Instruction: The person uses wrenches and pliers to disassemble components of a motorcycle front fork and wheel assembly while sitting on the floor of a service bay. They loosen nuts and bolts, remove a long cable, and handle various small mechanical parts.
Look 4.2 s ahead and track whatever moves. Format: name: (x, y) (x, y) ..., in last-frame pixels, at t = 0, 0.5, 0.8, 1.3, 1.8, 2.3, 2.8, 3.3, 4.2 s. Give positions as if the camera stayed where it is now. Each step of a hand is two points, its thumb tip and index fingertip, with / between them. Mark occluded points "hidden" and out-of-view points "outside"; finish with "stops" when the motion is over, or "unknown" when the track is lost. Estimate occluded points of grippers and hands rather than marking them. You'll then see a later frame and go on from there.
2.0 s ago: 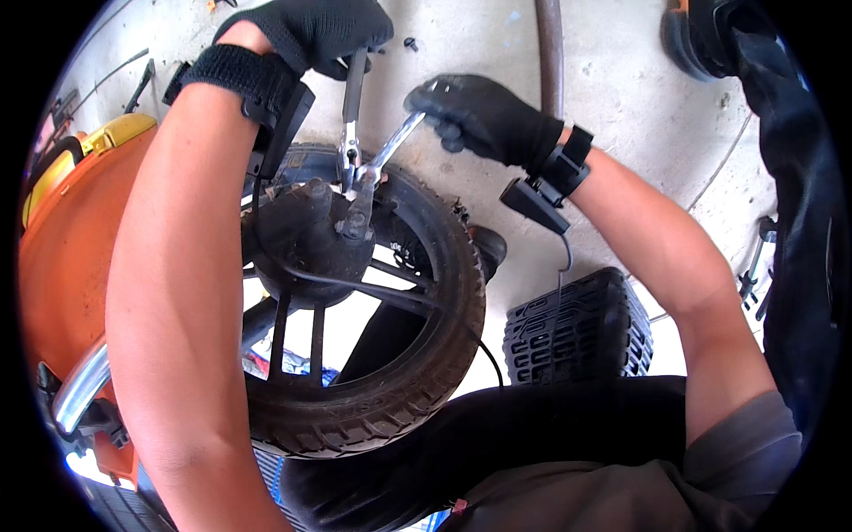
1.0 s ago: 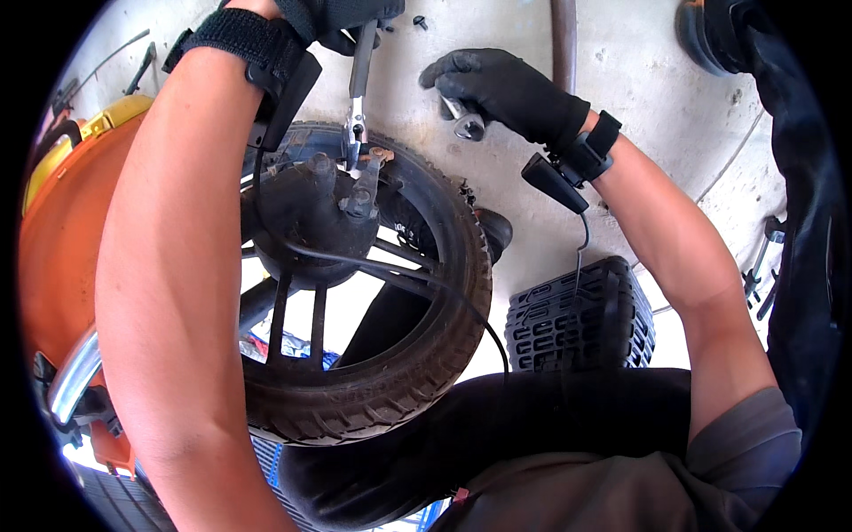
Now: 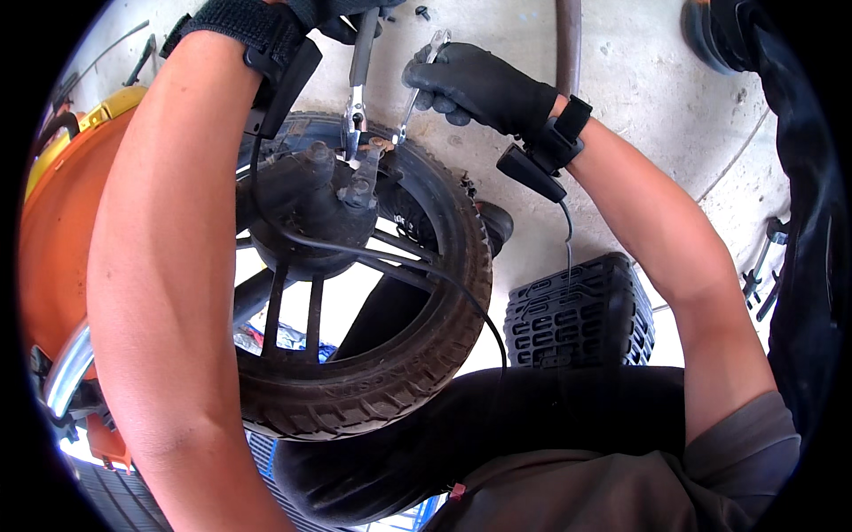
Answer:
small silver open-end wrench: (421, 84) (403, 86) (398, 90) (407, 201) (430, 100) (412, 90) (399, 93) (429, 174) (413, 86)
left hand: (386, 3)/(379, 12) (383, 3)/(378, 12) (383, 10)/(384, 7) (357, 22)/(367, 6) (362, 28)/(368, 7) (364, 31)/(370, 14) (377, 18)/(381, 10) (369, 29)/(369, 12) (381, 5)/(382, 2)
right hand: (413, 70)/(416, 94) (391, 72)/(405, 98) (382, 81)/(400, 105) (401, 186)/(390, 172) (420, 101)/(417, 107) (417, 82)/(416, 98) (408, 85)/(397, 88) (408, 172)/(405, 161) (415, 72)/(409, 89)

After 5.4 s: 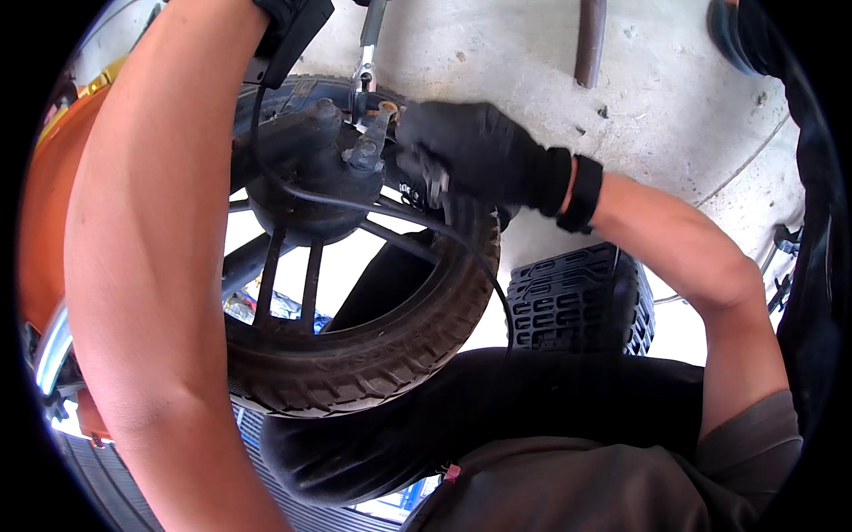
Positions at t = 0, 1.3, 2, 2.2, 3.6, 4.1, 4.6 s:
small silver open-end wrench: (431, 177) (412, 64) (401, 66) (415, 74) (408, 65) (446, 105) (446, 61)
right hand: (422, 148)/(407, 133) (410, 26)/(417, 54) (403, 54)/(415, 68) (401, 70)/(412, 84) (394, 37)/(418, 65) (414, 123)/(405, 109) (444, 29)/(450, 65)

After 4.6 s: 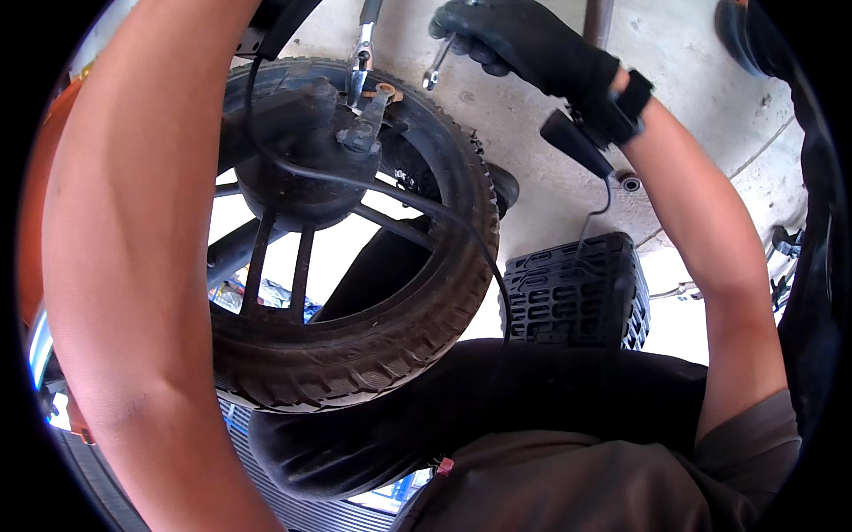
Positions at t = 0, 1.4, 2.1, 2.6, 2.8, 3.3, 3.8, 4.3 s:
small silver open-end wrench: (447, 44) (477, 67) (410, 45) (414, 57) (430, 153) (463, 62) (430, 79) (432, 79)
right hand: (447, 12)/(452, 49) (438, 96)/(438, 87) (402, 18)/(418, 46) (400, 71)/(404, 72) (435, 151)/(409, 137) (426, 50)/(424, 69) (402, 108)/(402, 99) (402, 108)/(400, 103)

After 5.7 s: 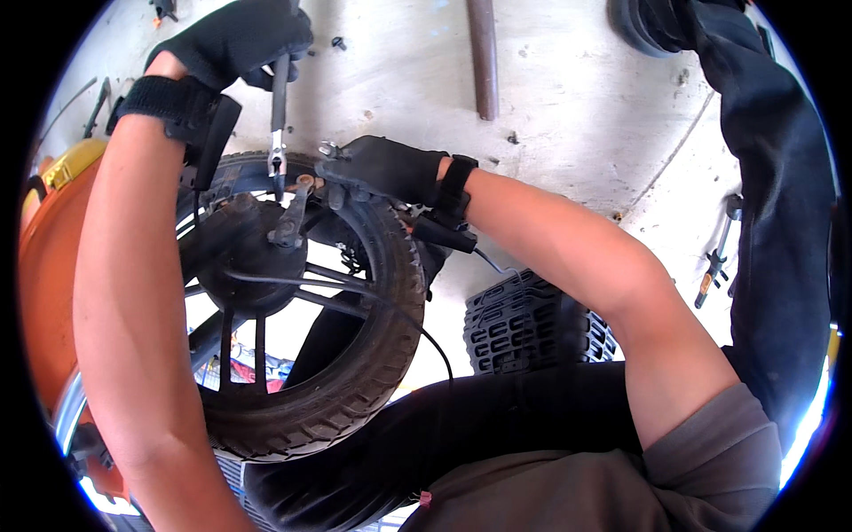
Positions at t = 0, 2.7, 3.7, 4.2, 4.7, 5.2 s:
small silver open-end wrench: (346, 162) (336, 163) (307, 132) (339, 177) (347, 183) (346, 182)
left hand: (301, 31)/(301, 32) (275, 39)/(281, 34) (281, 50)/(288, 46) (260, 73)/(266, 55) (245, 56)/(245, 50) (237, 75)/(231, 65)
right hand: (325, 177)/(331, 193) (315, 183)/(307, 188) (292, 157)/(300, 162) (309, 189)/(304, 197) (305, 175)/(314, 200) (307, 176)/(317, 202)

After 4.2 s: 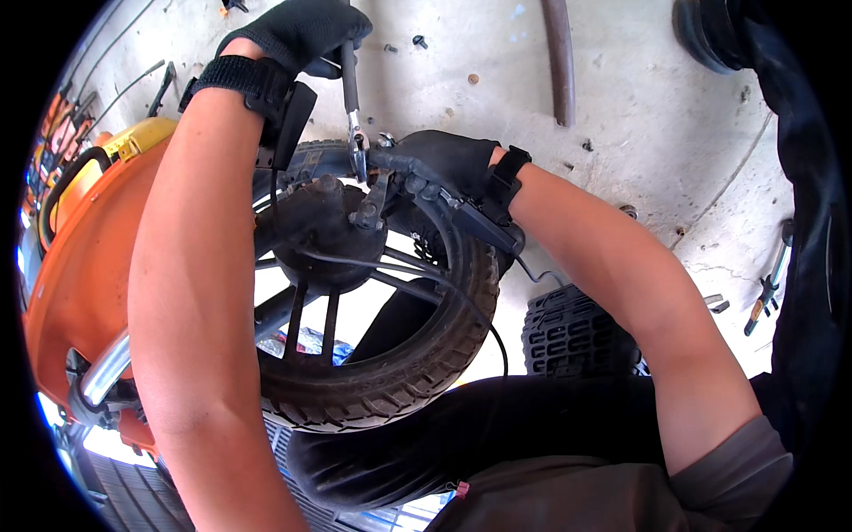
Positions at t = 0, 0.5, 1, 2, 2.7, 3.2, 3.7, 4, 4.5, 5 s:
small silver open-end wrench: (418, 169) (424, 177) (424, 175) (411, 113) (392, 112) (386, 107) (386, 109) (384, 108) (397, 135) (417, 138)
large adjustable wrench: (350, 96) (345, 98) (344, 100) (331, 79) (297, 79) (307, 84) (292, 92) (325, 66) (270, 56) (318, 2)
left hand: (341, 65)/(346, 48) (323, 48)/(324, 42) (316, 65)/(309, 55) (323, 4)/(329, 9) (287, 16)/(289, 25) (299, 19)/(301, 22) (272, 36)/(275, 39) outside outside/(250, 2) outside
right hand: (388, 179)/(382, 185) (386, 164)/(393, 190) (387, 165)/(396, 191) (383, 126)/(380, 136) (380, 141)/(383, 145) (376, 139)/(379, 144) (379, 145)/(374, 146) (373, 146)/(374, 151) (385, 155)/(387, 156) (403, 169)/(388, 169)

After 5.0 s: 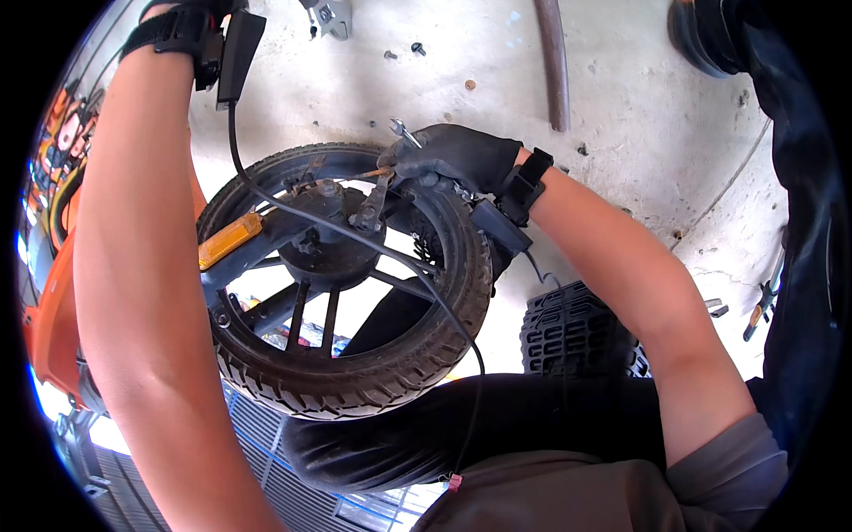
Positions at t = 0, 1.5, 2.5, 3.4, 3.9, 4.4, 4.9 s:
small silver open-end wrench: (415, 142) (407, 114) (439, 52) (393, 206) (393, 206) hidden hidden
large adjustable wrench: (319, 11) (318, 16) (335, 39) (433, 20) (525, 128) (549, 167) (549, 167)
front wheel and fork assembly: (335, 255) (335, 255) (335, 255) (335, 255) (335, 255) (318, 237) (297, 264)
left hand: outside outside outside (607, 382)/(565, 316) (344, 446)/(290, 437) (369, 408)/(328, 380) (353, 409)/(325, 395)
right hand: (403, 172)/(389, 171) (386, 139)/(392, 144) (460, 82)/(463, 64) (475, 96)/(472, 87) (531, 139)/(540, 135) (208, 170)/(260, 152) (196, 235)/(221, 215)

